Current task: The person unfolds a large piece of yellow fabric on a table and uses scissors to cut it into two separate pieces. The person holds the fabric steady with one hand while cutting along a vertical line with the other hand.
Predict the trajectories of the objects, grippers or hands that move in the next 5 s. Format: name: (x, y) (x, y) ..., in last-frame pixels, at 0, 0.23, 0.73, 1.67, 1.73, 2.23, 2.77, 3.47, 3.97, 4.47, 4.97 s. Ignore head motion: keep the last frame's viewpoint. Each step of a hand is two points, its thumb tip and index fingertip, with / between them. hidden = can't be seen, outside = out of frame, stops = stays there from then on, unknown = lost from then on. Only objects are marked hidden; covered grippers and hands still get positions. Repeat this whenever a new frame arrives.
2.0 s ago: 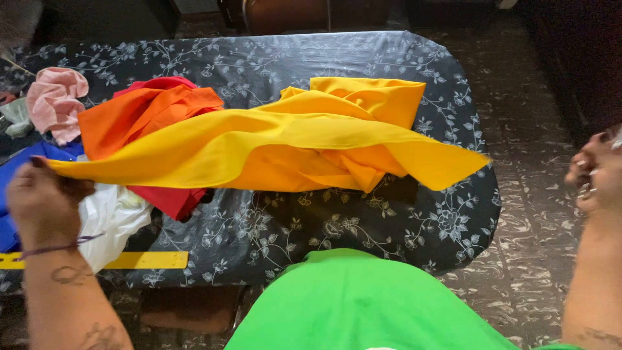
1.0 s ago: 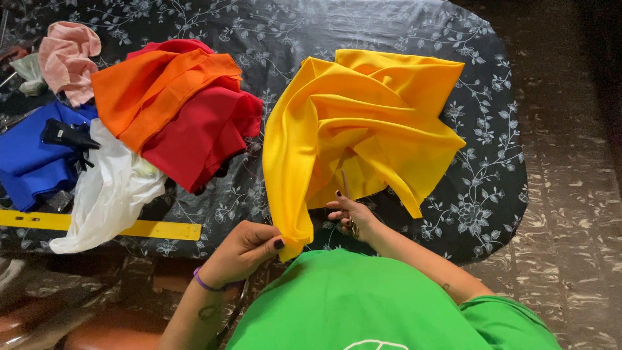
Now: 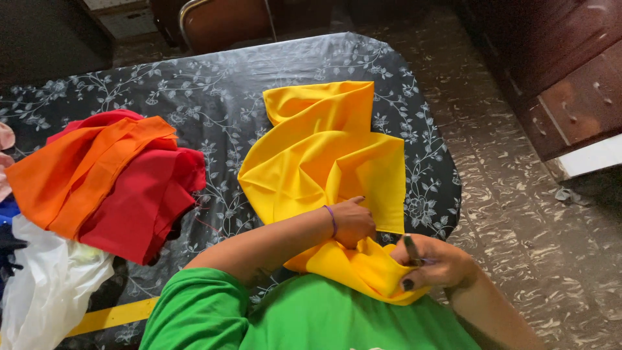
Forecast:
yellow fabric: (330, 180) (359, 184) (367, 164) (341, 179) (341, 180) (339, 179) (344, 182) (321, 151) (298, 119) (298, 161) (298, 165)
metal scissors: (414, 253) (537, 244) (514, 206) (485, 160) (478, 165) (439, 215) (453, 212) (486, 164) (518, 117) (436, 188) (437, 176)
left hand: (353, 237)/(369, 238) (352, 193)/(353, 192) (297, 174)/(293, 160) (192, 183)/(185, 186) (192, 181)/(187, 186) (203, 223)/(201, 216) (226, 226)/(238, 218) unknown
right hand: (409, 285)/(397, 279) (503, 277)/(491, 254) unknown

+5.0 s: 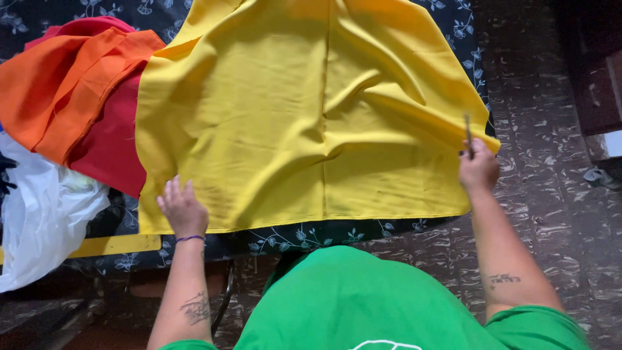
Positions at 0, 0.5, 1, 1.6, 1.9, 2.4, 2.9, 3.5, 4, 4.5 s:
yellow fabric: (311, 107) (319, 92) (315, 85) (314, 80) (314, 77) (313, 97) (310, 117) (310, 130) stops
metal scissors: (469, 139) (451, 100) (465, 69) (480, 19) (464, 10) (387, 157) (383, 227) (360, 255) (350, 254) (344, 241)
left hand: (189, 200)/(191, 182) (259, 132)/(243, 113) (206, 63)/(186, 42) (183, 68)/(181, 68) (189, 59)/(186, 46) (348, 174)/(345, 142) (327, 226)/(335, 212) (330, 223)/(330, 220) stops
right hand: (465, 156)/(463, 146) (446, 110)/(454, 99) (456, 85)/(466, 78) (472, 34)/(474, 33) (452, 27)/(463, 17) (394, 181)/(384, 153) (375, 256)/(372, 246) (356, 285)/(358, 280) (343, 278)/(346, 277) (334, 262)/(338, 262)

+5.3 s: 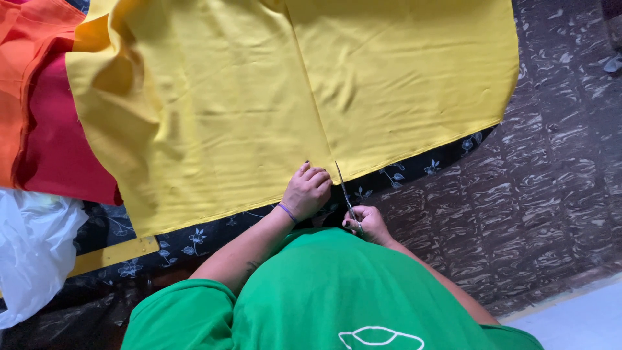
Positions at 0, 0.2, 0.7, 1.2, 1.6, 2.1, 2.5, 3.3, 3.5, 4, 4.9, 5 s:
left hand: (332, 184)/(330, 183) (332, 184)/(330, 182) (332, 183)/(330, 183) (332, 185)/(331, 184) (333, 185)/(330, 185) (332, 181)/(326, 182) (332, 183)/(326, 184) (325, 186)/(315, 179) stops

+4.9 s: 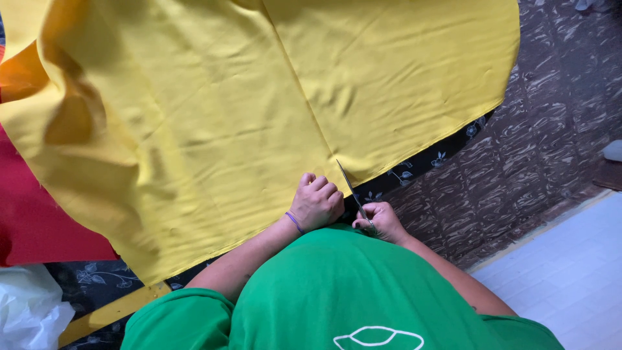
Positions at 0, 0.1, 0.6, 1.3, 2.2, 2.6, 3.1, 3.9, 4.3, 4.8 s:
yellow fabric: (267, 97) (267, 97) (266, 97) (263, 94) (263, 94) (264, 95) (268, 74) (265, 65) stops
metal scissors: (355, 197) (355, 197) (356, 197) (351, 182) (350, 181) (351, 183) (346, 175) (342, 170) stops
right hand: (350, 223)/(359, 223) (351, 223)/(360, 223) (352, 223)/(361, 222) (347, 207)/(354, 208) (346, 206)/(355, 206) (346, 204)/(355, 206) (342, 199)/(351, 200) (336, 192)/(346, 194) stops

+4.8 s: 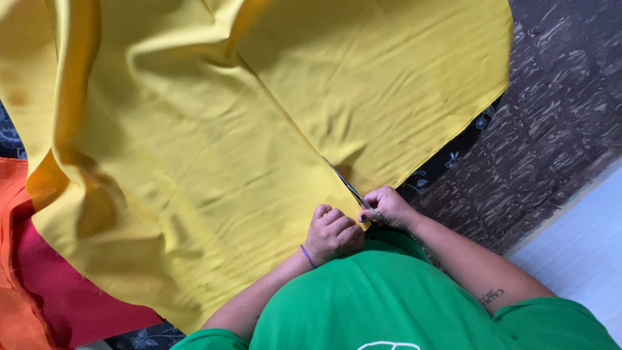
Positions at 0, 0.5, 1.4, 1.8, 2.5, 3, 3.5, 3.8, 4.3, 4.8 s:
metal scissors: (354, 192) (352, 192) (340, 175) (339, 174) (338, 174) (337, 171) (329, 161) (326, 158) stops
right hand: (356, 219)/(367, 217) (355, 216)/(366, 216) (340, 200)/(356, 200) (338, 201)/(355, 200) (337, 200)/(352, 200) (334, 197)/(350, 196) (325, 184)/(343, 186) stops

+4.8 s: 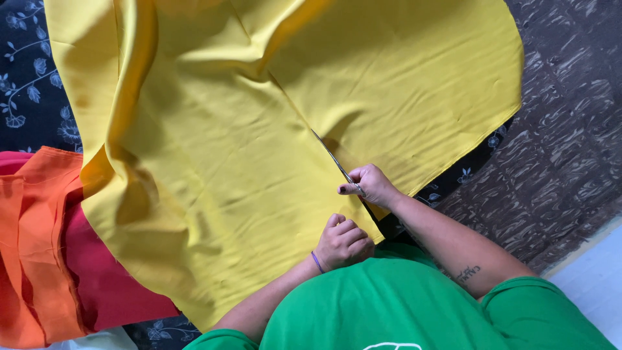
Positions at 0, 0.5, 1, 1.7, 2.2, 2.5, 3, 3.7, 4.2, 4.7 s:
yellow fabric: (279, 124) (279, 125) (277, 123) (279, 118) (279, 115) (277, 108) (272, 106) (244, 118) stops
metal scissors: (341, 168) (340, 169) (346, 177) (358, 187) (344, 179) (344, 170) (332, 163) (323, 153) stops
left hand: (369, 240)/(364, 244) (369, 240)/(364, 243) (308, 204)/(298, 196) (86, 227)/(81, 234) (290, 191)/(275, 171) (289, 170)/(265, 143) (288, 178)/(247, 151) stops
right hand: (337, 191)/(355, 194) (335, 191)/(354, 194) (341, 199)/(353, 201) (365, 222)/(379, 222) (344, 201)/(353, 204) (345, 192)/(355, 195) (329, 184)/(338, 188) (318, 174)/(326, 177) (319, 174)/(330, 178) (318, 176)/(332, 180)

